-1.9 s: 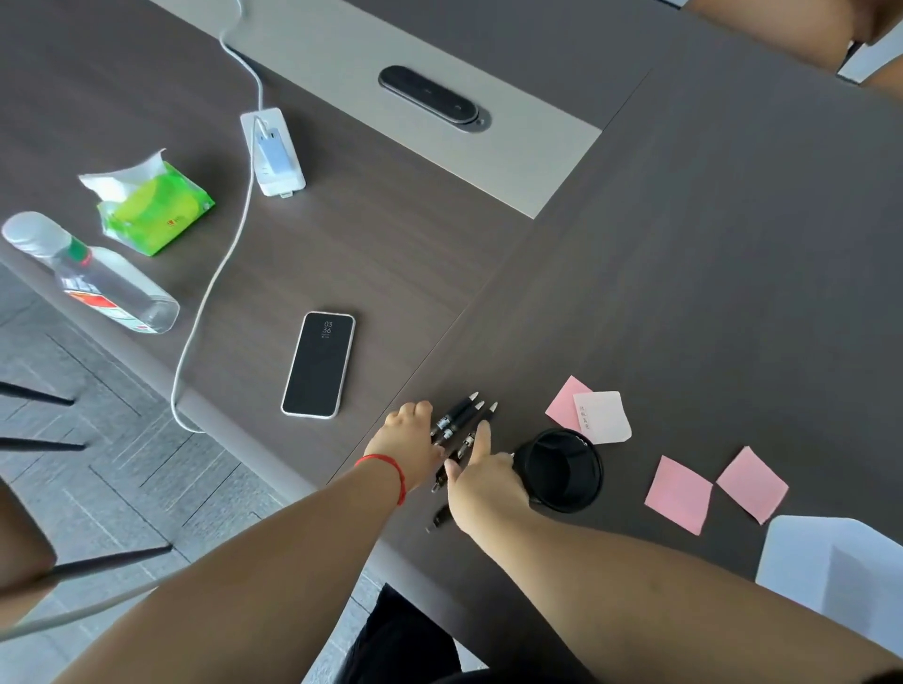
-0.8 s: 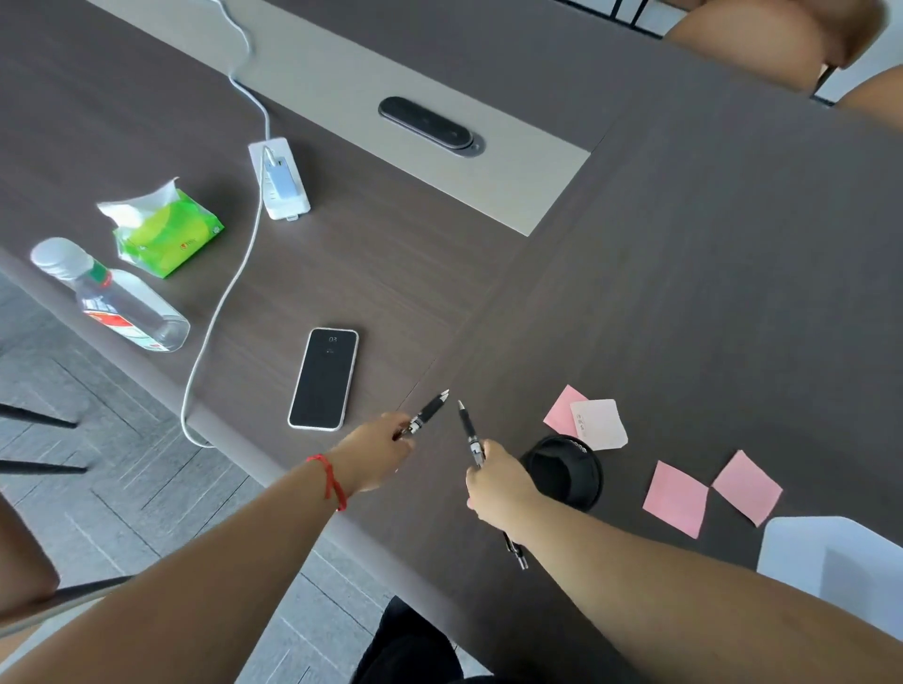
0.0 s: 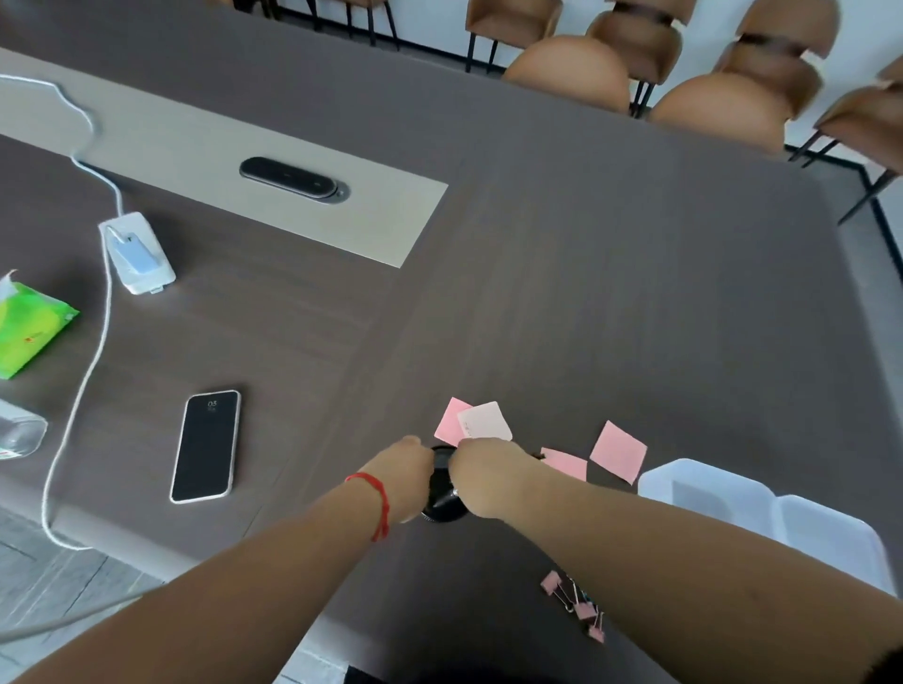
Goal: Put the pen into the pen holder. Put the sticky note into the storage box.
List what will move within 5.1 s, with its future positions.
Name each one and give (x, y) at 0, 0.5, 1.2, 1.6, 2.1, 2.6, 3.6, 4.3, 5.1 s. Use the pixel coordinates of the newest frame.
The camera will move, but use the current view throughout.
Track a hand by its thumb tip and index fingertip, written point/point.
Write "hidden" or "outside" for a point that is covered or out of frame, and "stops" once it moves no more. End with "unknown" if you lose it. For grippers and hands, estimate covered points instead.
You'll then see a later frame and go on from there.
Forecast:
bunch of black pens: (413, 474) (433, 478) (439, 468) stops
bunch of black pens: (467, 455) (449, 498) (467, 479) stops
pale pink sticky note: (484, 422) (484, 422) (484, 426) (473, 431) (474, 435) (463, 358) (548, 368) (794, 509) hidden
pink sticky note: (451, 420) (451, 420) (455, 422) (473, 417) (482, 426) (480, 353) (572, 360) (760, 506) hidden
pink sticky note: (564, 464) (564, 464) (564, 464) (564, 464) (558, 480) (612, 419) (614, 410) (810, 500) (697, 507)
pink sticky note: (618, 451) (618, 451) (618, 451) (618, 451) (618, 451) (618, 451) (618, 437) (798, 531) hidden
left hand: (414, 481)/(417, 490) (429, 477)/(436, 462) (457, 426)/(435, 407) (464, 435)/(449, 416) (462, 433)/(454, 424) (458, 360)/(461, 343) (543, 371)/(534, 342) (807, 479)/(788, 489) (714, 486)/(691, 482)
right hand: (482, 486)/(478, 477) (474, 475)/(448, 462) (495, 426)/(518, 415) (492, 439)/(499, 435) (563, 483)/(606, 480) (611, 437)/(611, 443) (628, 424)/(626, 432) (824, 509)/(818, 499) (718, 537)/(729, 499)

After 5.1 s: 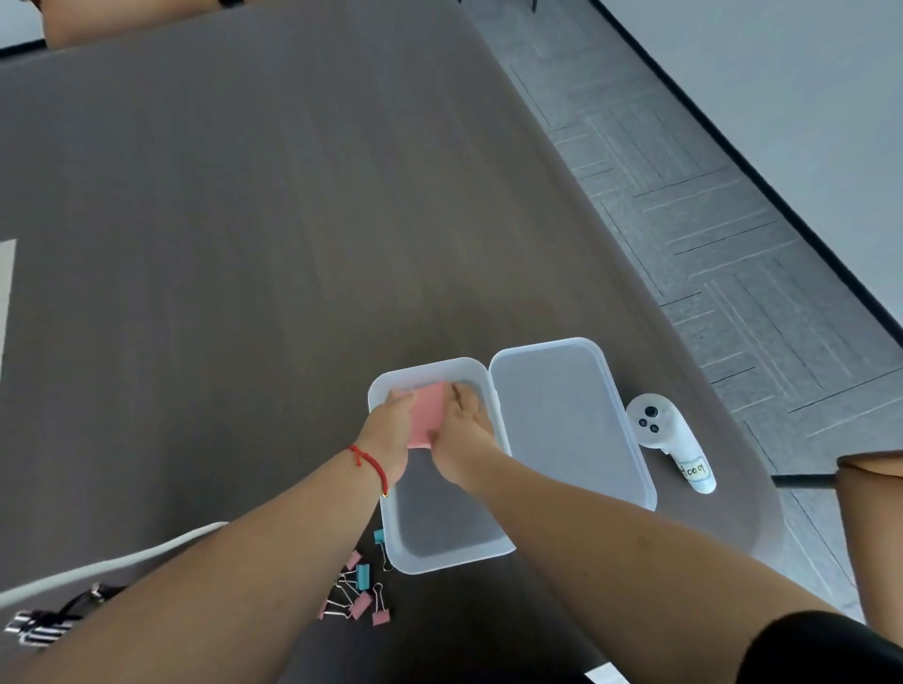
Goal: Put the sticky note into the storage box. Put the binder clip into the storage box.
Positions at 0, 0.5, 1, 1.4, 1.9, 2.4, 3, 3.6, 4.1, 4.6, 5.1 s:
bunch of pink and teal binder clips: (353, 581) (353, 581) (347, 583) (341, 577) (329, 558) (324, 556) (303, 526) (444, 460) (453, 472) stops
teal and pink binder clip pair: (381, 543) (371, 564) (361, 585) (352, 603) (344, 587) (336, 571) (438, 478) (476, 510) stops
pink binder clip: hidden hidden hidden hidden hidden (336, 617) (336, 617) (336, 617) (336, 617) (322, 581) (385, 465)
pink binder clip: hidden hidden hidden hidden hidden hidden (372, 586) (372, 586) (372, 586) (409, 527) (450, 463)
left hand: (412, 393)/(411, 393) (325, 522)/(339, 492) (350, 634)/(351, 538) (333, 603)/(339, 551) (307, 603)/(317, 573) (292, 602)/(311, 570) (284, 543)/(290, 545) (424, 491)/(441, 479) (364, 618)/(350, 561) (325, 601)/(324, 584) (384, 486)/(380, 478)
right hand: (444, 434)/(449, 384) (350, 528)/(330, 483) (359, 659)/(354, 548) (355, 611)/(345, 550) (349, 600)/(333, 571) (348, 582)/(335, 565) (437, 490)/(430, 471) (495, 491)/(466, 463) (404, 557)/(379, 533) (366, 595)/(359, 574) (439, 480)/(440, 469)

